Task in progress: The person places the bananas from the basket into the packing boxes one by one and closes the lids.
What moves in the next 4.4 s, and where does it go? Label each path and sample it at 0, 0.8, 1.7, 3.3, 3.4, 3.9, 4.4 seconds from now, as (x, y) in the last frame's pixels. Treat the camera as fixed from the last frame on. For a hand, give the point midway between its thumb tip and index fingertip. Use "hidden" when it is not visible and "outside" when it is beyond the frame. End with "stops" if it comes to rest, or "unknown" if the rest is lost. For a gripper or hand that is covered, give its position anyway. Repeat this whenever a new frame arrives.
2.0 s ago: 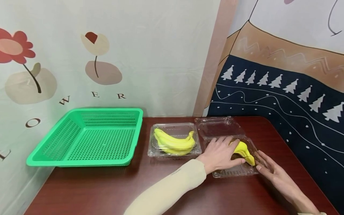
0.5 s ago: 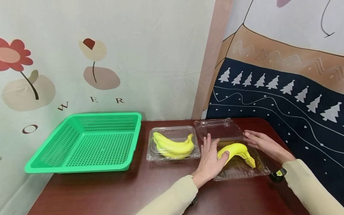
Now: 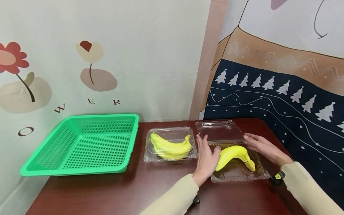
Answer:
clear plastic clamshell box: (233, 154) (232, 153) (232, 152) (235, 157) (236, 158) (235, 162) (234, 162)
left hand: (208, 141) (202, 135) (201, 132) (204, 137) (203, 139) (205, 154) (206, 166)
right hand: (241, 137) (242, 133) (247, 130) (262, 134) (260, 135) unknown

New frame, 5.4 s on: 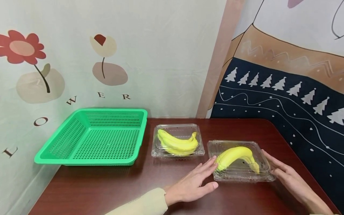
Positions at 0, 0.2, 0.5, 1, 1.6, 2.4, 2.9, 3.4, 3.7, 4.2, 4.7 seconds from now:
left hand: (213, 175) (213, 173) (213, 170) (214, 168) (208, 167) (207, 164) (209, 164) stops
right hand: (262, 161) (262, 162) (262, 163) (262, 163) (265, 169) (262, 166) stops

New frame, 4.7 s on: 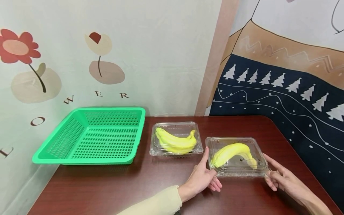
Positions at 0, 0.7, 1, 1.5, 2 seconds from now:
right hand: (260, 164) (260, 163) (260, 160) (261, 159) (261, 156)

